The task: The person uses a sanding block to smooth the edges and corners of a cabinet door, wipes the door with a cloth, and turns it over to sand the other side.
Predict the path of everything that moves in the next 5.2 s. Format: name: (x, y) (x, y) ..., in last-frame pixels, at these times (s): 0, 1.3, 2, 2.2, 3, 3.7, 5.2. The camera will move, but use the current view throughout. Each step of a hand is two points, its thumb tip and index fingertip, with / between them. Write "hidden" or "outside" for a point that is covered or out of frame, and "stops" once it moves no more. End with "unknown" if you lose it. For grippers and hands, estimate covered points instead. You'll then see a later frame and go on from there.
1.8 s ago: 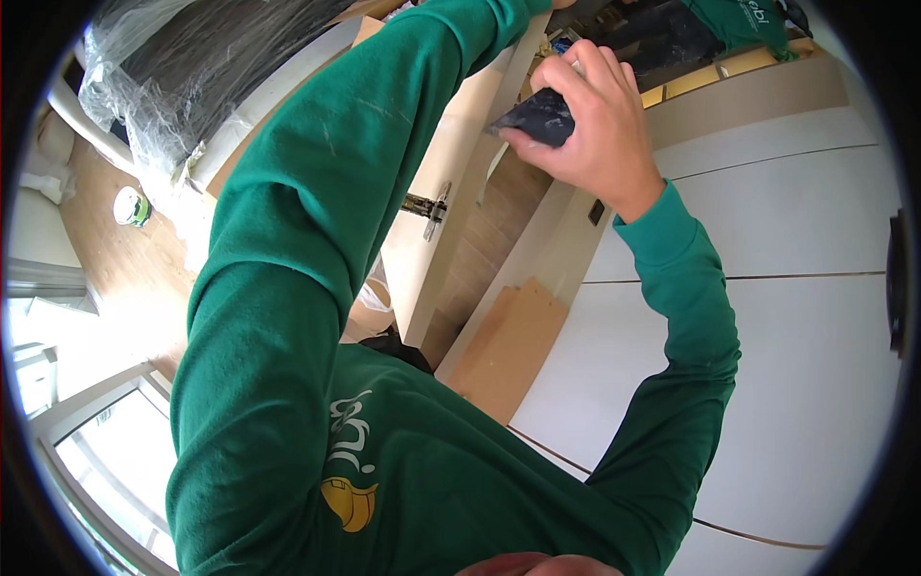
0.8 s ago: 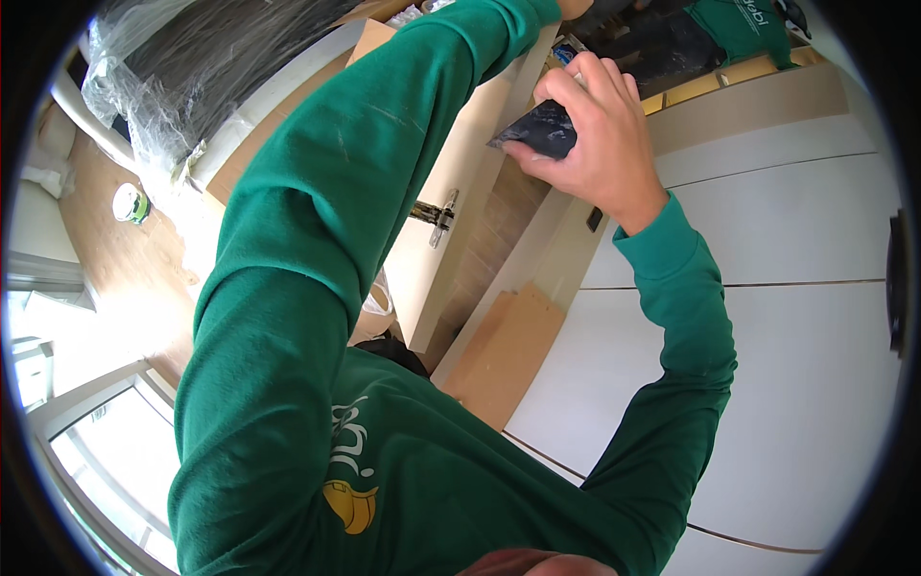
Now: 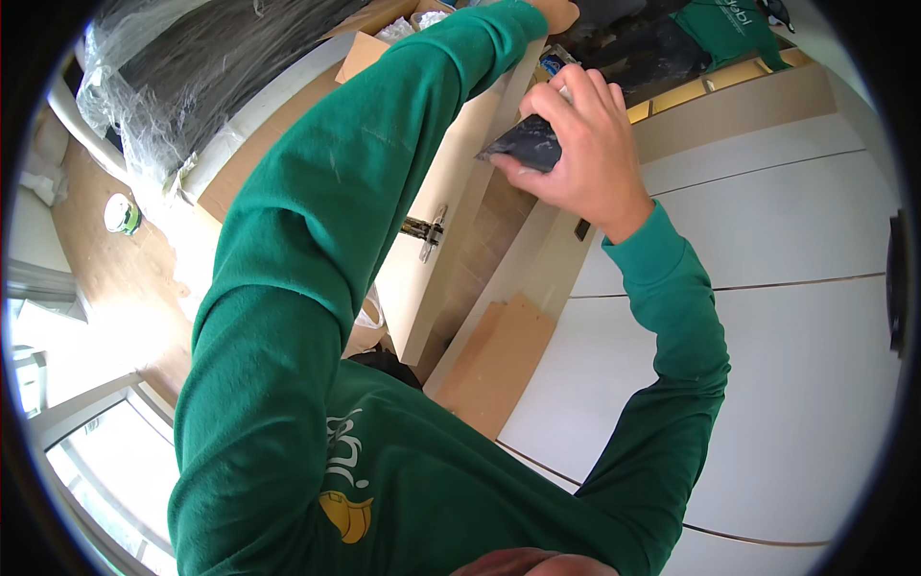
dark sanding block: (525, 144) (533, 153) (522, 186) (517, 186) (509, 222) (498, 247) (478, 291)
right hand: (508, 157)/(530, 116) (520, 169)/(539, 128) (505, 207)/(524, 169) (500, 198)/(519, 155) (493, 232)/(511, 193) (483, 256)/(499, 218) (467, 300)/(478, 270)

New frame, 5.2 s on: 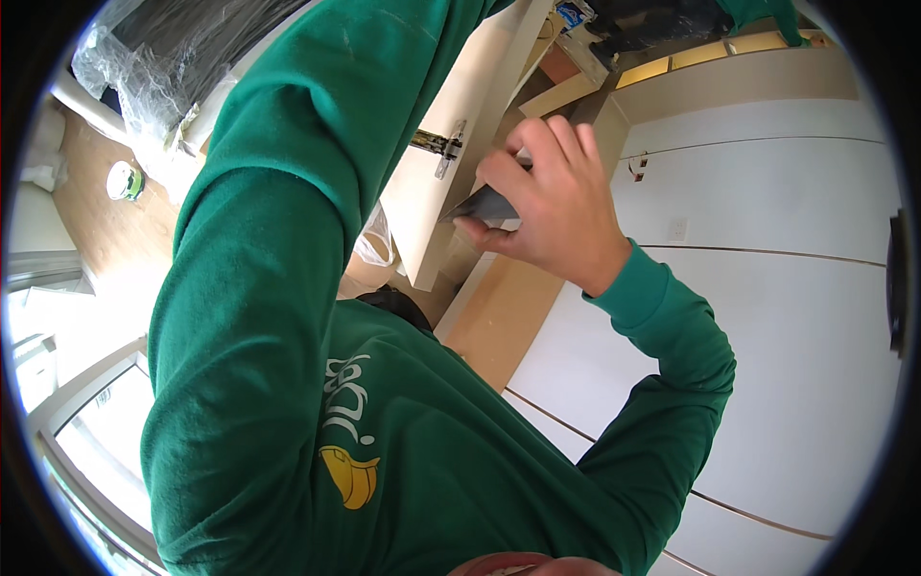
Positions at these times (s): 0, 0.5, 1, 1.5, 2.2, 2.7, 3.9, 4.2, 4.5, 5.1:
dark sanding block: (489, 204) (486, 211) (533, 130) (504, 178) (472, 207) (457, 225) (497, 276) (468, 296) (580, 220) (410, 235)
beige cabinet door with hinge: (469, 101) (475, 101) (468, 92) (474, 99) (474, 91) (475, 95) (480, 100) (477, 101) (468, 71) (442, 84)
right hand: (477, 217)/(490, 180) (474, 222)/(489, 182) (509, 135)/(531, 89) (493, 174)/(510, 134) (489, 200)/(497, 167) (470, 237)/(478, 209) (476, 292)/(493, 267) (449, 290)/(461, 268) (530, 212)/(548, 201) (399, 215)/(401, 213)

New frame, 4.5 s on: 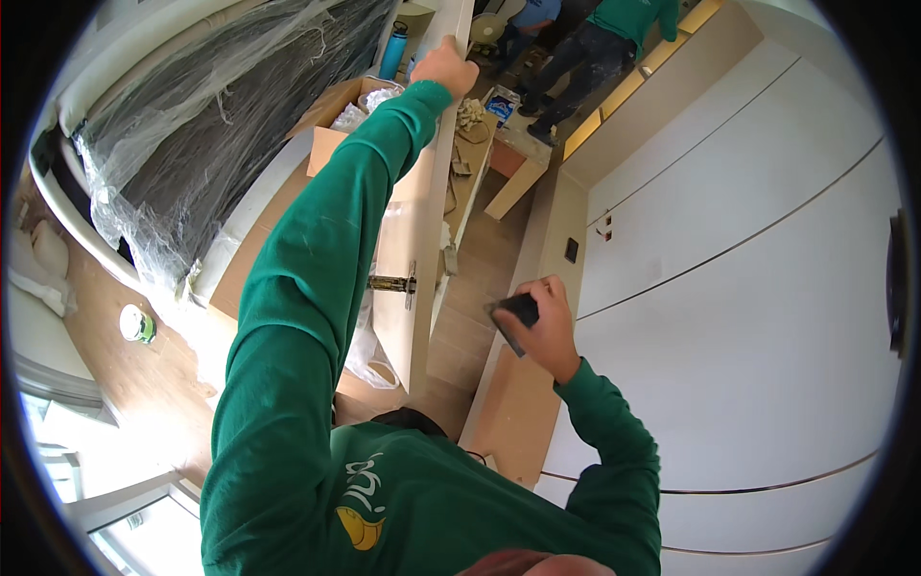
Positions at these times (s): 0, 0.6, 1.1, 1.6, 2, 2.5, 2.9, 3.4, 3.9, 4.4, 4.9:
dark sanding block: (515, 312) (411, 359) (429, 289) (429, 289) (429, 289) hidden hidden hidden hidden hidden hidden
white cloth: (445, 235) (445, 235) (448, 216) (459, 206) (543, 293) (464, 278) (432, 394) (439, 439) (445, 386) (482, 350) (736, 401)
beige cabinet door with hinge: (422, 206) (404, 223) (405, 181) (397, 168) (412, 206) (416, 220) (423, 224) (412, 227) (417, 226) (425, 197) (423, 189)
left hand: (472, 64)/(453, 45) (454, 58)/(441, 43) (457, 66)/(442, 45) (441, 64)/(427, 43) (460, 62)/(443, 43) (468, 56)/(446, 20) (480, 58)/(457, 44) (466, 52)/(445, 28) (471, 57)/(450, 33) (475, 67)/(454, 49) (463, 68)/(444, 42)
right hand: (499, 315)/(512, 301) (401, 342)/(403, 341) (420, 252)/(432, 243) (431, 231)/(438, 229) (559, 264)/(541, 252) (450, 273)/(459, 244) (430, 392)/(420, 376) (445, 455)/(444, 441) (425, 399)/(428, 375) (437, 353)/(456, 325) (426, 350)/(432, 337)

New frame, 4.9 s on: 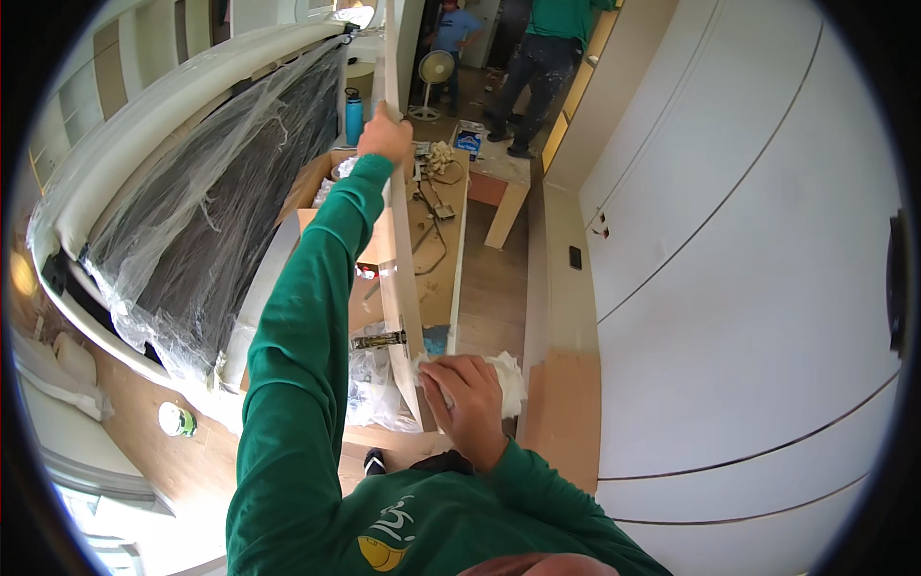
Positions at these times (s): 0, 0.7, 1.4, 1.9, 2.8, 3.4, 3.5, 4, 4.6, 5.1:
white cloth: (501, 380) (496, 386) (498, 369) (505, 372) (434, 382) (481, 437) (477, 426) (505, 378) (483, 402) (453, 326)
beige cabinet door with hinge: (401, 242) (403, 267) (413, 278) (416, 276) (418, 277) (415, 281) (415, 280) (422, 281) (431, 288) (410, 253)
left hand: (404, 122)/(382, 103) (405, 113)/(388, 103) (412, 111)/(397, 101) (415, 110)/(399, 101) (412, 103)/(391, 99) (410, 104)/(392, 99) (410, 104)/(392, 98) (419, 103)/(398, 97) (413, 107)/(402, 103) (416, 120)/(397, 104)
right hand: (426, 386)/(427, 373) (431, 389)/(433, 380) (439, 377)/(437, 361) (445, 385)/(442, 371) (446, 388)/(442, 380) (486, 444)/(483, 432) (482, 433)/(478, 421) (446, 388)/(439, 372) (501, 384)/(496, 385) (471, 319)/(470, 313)

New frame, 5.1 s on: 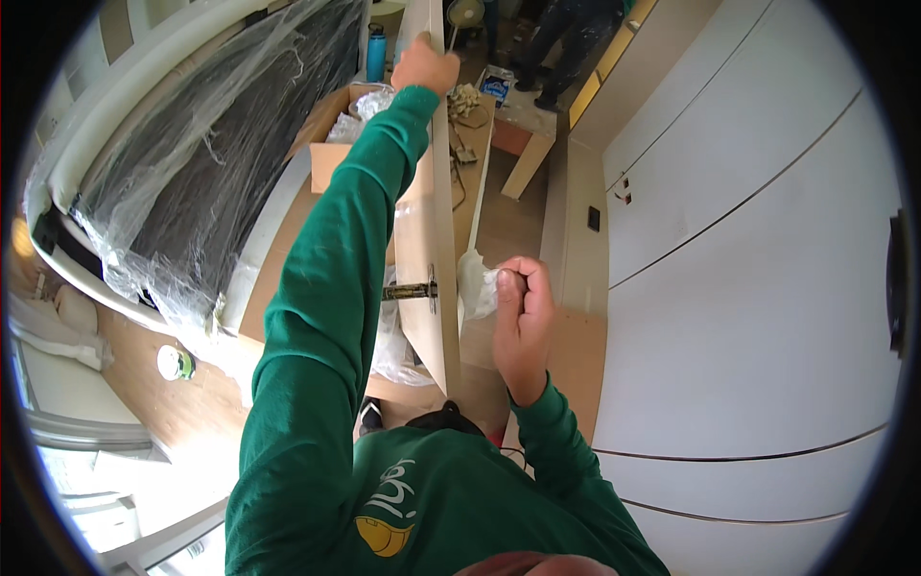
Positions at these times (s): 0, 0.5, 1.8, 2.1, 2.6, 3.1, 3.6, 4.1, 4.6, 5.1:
white cloth: (478, 285) (467, 318) (469, 344) (472, 336) (469, 364) (465, 355) (464, 371) (497, 392) (479, 338) (446, 278)
beige cabinet door with hinge: (429, 199) (440, 199) (455, 231) (459, 231) (456, 231) (455, 228) (454, 228) (449, 225) (444, 226) (439, 214)
left hand: (448, 57)/(427, 39) (458, 57)/(438, 41) (454, 44)/(439, 37) (459, 43)/(445, 36) (456, 40)/(438, 34) (457, 42)/(442, 36) (453, 38)/(433, 33) (458, 38)/(437, 32) (451, 42)/(431, 32) (447, 51)/(421, 35)
right hand: (499, 279)/(497, 273) (446, 314)/(463, 307) (469, 347)/(469, 333) (471, 341)/(473, 327) (473, 370)/(472, 357) (473, 352)/(470, 341) (473, 371)/(468, 358) (491, 412)/(488, 401) (465, 369)/(460, 355) (451, 274)/(449, 264)

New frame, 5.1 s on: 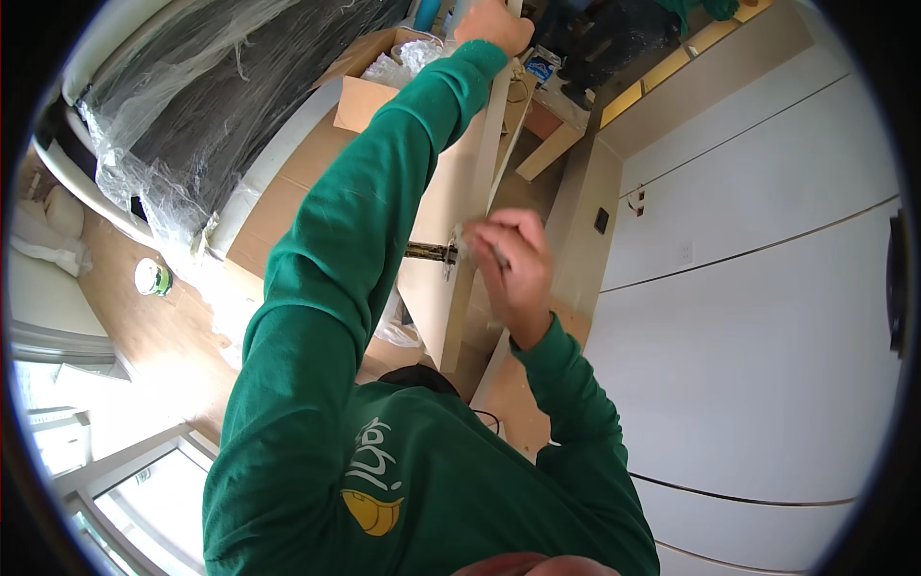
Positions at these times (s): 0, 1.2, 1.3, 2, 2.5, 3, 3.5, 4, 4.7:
white cloth: (466, 242) (493, 212) (495, 209) (536, 243) (499, 219) (503, 245) (509, 229) (514, 233) (507, 218)
beige cabinet door with hinge: (463, 176) (469, 181) (471, 182) (469, 181) (478, 182) (473, 182) (476, 183) (480, 188) (471, 186)
left hand: (518, 18)/outside (531, 26)/(510, 4) (533, 26)/(512, 4) (530, 26)/(510, 11) (541, 31)/(519, 5) (536, 27)/(519, 5) (538, 27)/(521, 11) (540, 30)/(520, 12) (530, 21)/(510, 4)
right hand: (472, 239)/(474, 229) (496, 211)/(498, 196) (497, 211)/(499, 196) (543, 219)/(552, 210) (497, 243)/(505, 220) (491, 242)/(499, 220) (502, 217)/(504, 200) (504, 220)/(506, 203) (499, 216)/(497, 196)

